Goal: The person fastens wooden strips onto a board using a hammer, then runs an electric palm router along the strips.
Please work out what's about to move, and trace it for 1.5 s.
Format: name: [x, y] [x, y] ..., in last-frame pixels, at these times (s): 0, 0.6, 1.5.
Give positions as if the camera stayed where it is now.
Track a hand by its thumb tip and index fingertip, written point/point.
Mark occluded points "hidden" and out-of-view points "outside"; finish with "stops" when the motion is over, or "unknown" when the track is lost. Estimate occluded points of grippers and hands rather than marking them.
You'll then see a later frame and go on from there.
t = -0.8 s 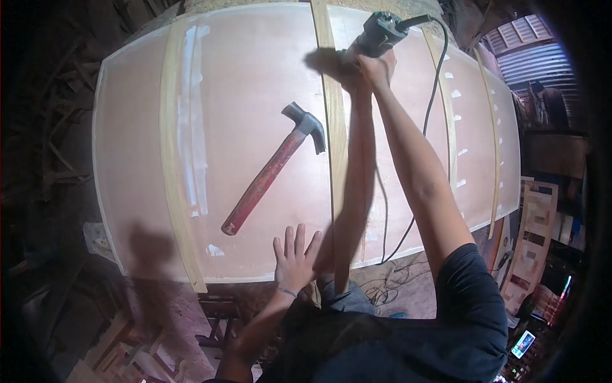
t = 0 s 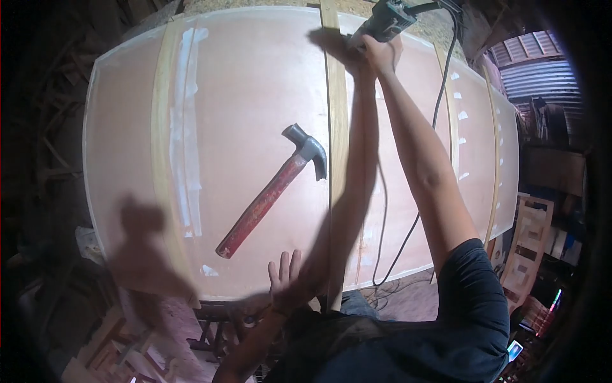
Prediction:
black electric palm router: [383, 23] [372, 11] outside
right hand: [364, 34]/[375, 25] [359, 11]/[365, 9] outside/[355, 1]

